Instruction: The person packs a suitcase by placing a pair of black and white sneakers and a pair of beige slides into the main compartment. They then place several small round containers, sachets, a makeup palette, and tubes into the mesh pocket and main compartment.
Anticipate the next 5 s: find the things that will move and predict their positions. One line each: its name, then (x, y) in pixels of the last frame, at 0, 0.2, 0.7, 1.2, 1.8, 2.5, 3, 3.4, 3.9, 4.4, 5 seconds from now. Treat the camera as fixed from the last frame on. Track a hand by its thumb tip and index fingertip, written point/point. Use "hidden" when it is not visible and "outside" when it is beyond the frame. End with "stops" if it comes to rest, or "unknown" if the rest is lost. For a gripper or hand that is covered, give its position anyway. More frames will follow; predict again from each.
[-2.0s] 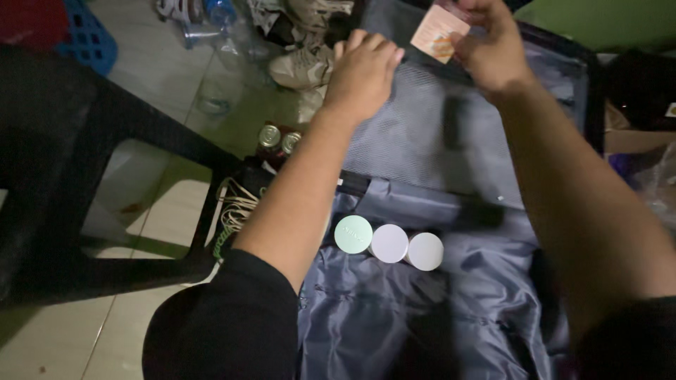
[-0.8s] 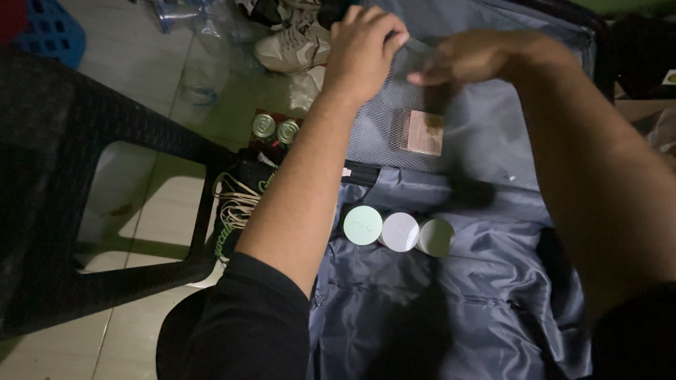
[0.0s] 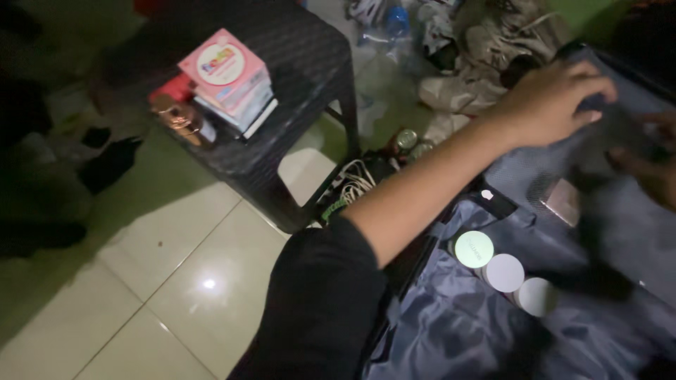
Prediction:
small pink box: (222, 65) (222, 65) (222, 65) (272, 67) (611, 225) (646, 250) outside outside (641, 133) (599, 173) (585, 185)
left hand: (598, 118)/(608, 95) (560, 117)/(575, 84) (281, 107)/(261, 28) (271, 79)/(255, 31) (578, 197)/(579, 166) (606, 211)/(620, 199) (600, 140)/(618, 117) (610, 138)/(618, 132) (616, 137)/(624, 130) (616, 136)/(621, 131) (615, 126)/(621, 119)
right hand: (617, 155)/(634, 132) (600, 177)/(625, 156) (570, 284)/(579, 253) (580, 316)/(586, 288) (583, 306)/(613, 262) (627, 257)/(653, 226) outside outside (646, 142)/(644, 123) (627, 168)/(629, 165) (608, 192)/(625, 210)

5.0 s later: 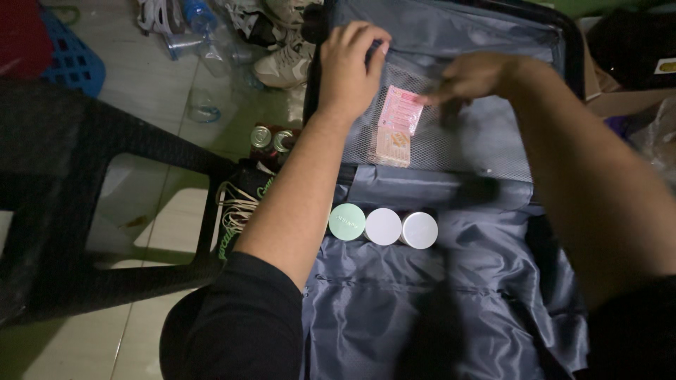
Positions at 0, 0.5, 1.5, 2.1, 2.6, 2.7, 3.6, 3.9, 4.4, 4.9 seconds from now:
small pink box: (401, 110) (393, 109) (378, 102) stops
small peach and orange box: outside outside outside outside outside outside (328, 166) (442, 199) (474, 202) (474, 203)
left hand: (385, 48)/(384, 39) (371, 36)/(377, 30) (398, 158)/(407, 119) (287, 159)/(287, 131) (34, 220)/outside (15, 226)/outside (340, 171)/(302, 123) (462, 201)/(409, 169) (443, 218)/(433, 184) (447, 222)/(440, 192)
right hand: (421, 105)/(448, 110) (416, 120)/(422, 92) (482, 62)/(487, 38) (470, 208)/(479, 174) (490, 228)/(492, 201) (490, 232)/(491, 205) (458, 247)/(461, 224) (439, 245)/(459, 210) (484, 211)/(500, 173) (481, 200)/(493, 178)

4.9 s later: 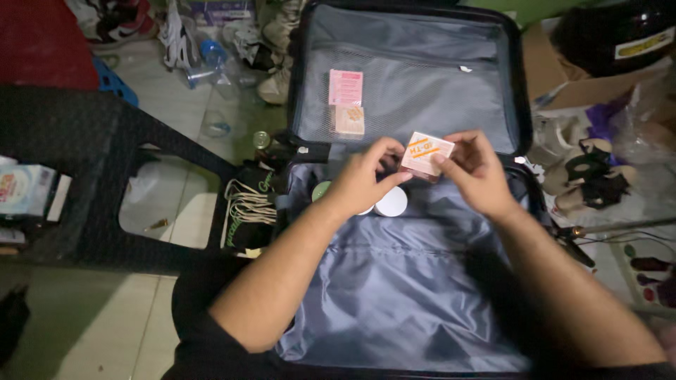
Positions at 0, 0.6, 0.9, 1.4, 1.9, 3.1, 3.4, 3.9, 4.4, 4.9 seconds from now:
small peach and orange box: (427, 155) (404, 16) (400, 19) (410, 23) (411, 46) (401, 87) (399, 93) (375, 123) stops
left hand: (408, 176)/(400, 151) (376, 161)/(363, 126) (376, 159)/(362, 125) (376, 158)/(360, 125) (375, 158)/(360, 126) (375, 158)/(361, 127) (375, 159)/(360, 127) (376, 160)/(360, 126) (376, 160)/(361, 127) (369, 154)/(354, 124)
right hand: (441, 159)/(448, 139) (416, 32)/(423, 7) (414, 27)/(418, 6) (424, 32)/(429, 11) (428, 49)/(427, 34) (422, 94)/(425, 65) (418, 98)/(418, 75) (405, 102)/(417, 100) (405, 90)/(412, 76) (450, 148)/(450, 126)

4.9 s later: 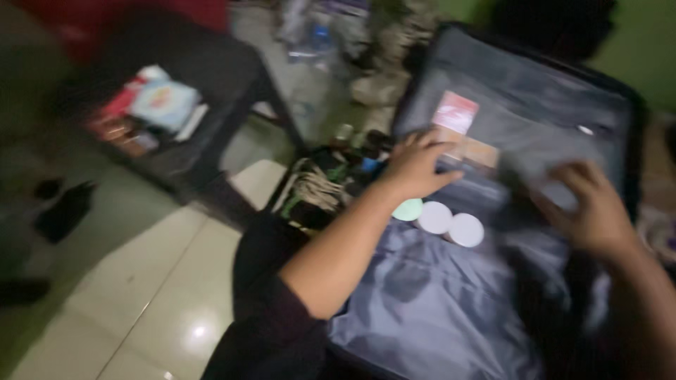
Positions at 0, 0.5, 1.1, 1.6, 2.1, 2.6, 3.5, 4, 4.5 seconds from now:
small light blue box: (166, 104) (166, 104) (178, 89) (365, 98) (530, 183) (534, 172) (567, 152) (559, 86) (521, 87)
left hand: (457, 178)/(451, 145) (313, 90)/(306, 63) (191, 98)/(168, 65) (383, 96)/(378, 77) (513, 167)/(522, 153) (506, 190)/(510, 159) (498, 104)/(503, 82) (487, 101)/(488, 89) (499, 93)/(498, 89)
right hand: (538, 200)/(547, 180) (537, 248)/(540, 239) (527, 258)/(529, 248) (536, 255)/(537, 245) (541, 198)/(538, 170) (552, 178)/(552, 155) (573, 161)/(588, 144) (562, 99)/(581, 77) (525, 93)/(528, 80)

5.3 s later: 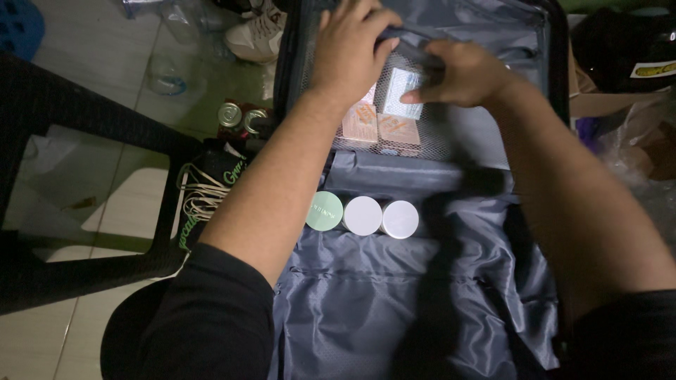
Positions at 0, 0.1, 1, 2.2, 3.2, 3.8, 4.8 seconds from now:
small light blue box: (405, 93) (403, 92) (389, 84) stops
black Powerstay makeup box: hidden hidden hidden outside (190, 178) (473, 231) (481, 225)
left hand: (397, 42)/(394, 28) (396, 46)/(390, 30) (399, 91)/(403, 71) (18, 193)/outside (191, 158)/(119, 115) (427, 178)/(429, 160) (434, 217)/(435, 164)
right hand: (409, 104)/(423, 68) (408, 103)/(425, 67) (475, 189)/(499, 138) (460, 198)/(490, 155) (461, 207)/(505, 150) (476, 245)/(481, 215) (481, 236)/(504, 174)

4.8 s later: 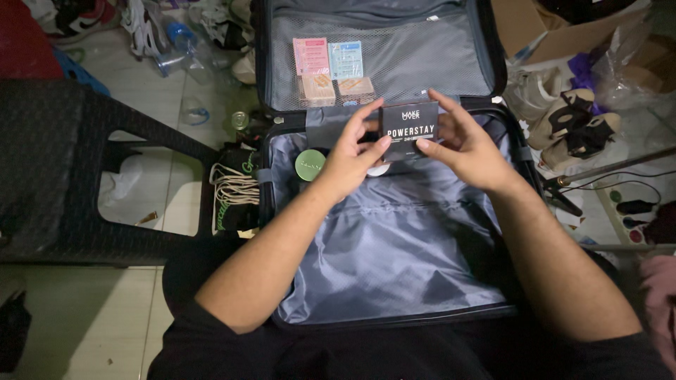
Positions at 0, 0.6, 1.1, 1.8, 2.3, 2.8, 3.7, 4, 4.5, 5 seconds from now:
black Powerstay makeup box: (409, 129) (393, 147) (436, 155) (419, 150) (413, 154) (409, 154) (399, 159) stops
red tube with white cap: outside outside outside outside outside outside outside outside outside (198, 50)
left hand: (387, 144)/(379, 103) (373, 127)/(395, 124) (376, 155)/(380, 142) (385, 224)/(388, 209) (388, 217)/(384, 204) (389, 217)/(387, 200) (130, 146)/(113, 121) (23, 147)/outside outside (201, 63)/(192, 35)
right hand: (424, 147)/(431, 93) (400, 186)/(397, 122) (441, 183)/(430, 145) (424, 176)/(411, 147) (418, 174)/(406, 153) (412, 176)/(400, 153) (407, 235)/(387, 206) (397, 249)/(381, 216) (404, 249)/(387, 222) (402, 232)/(389, 198)

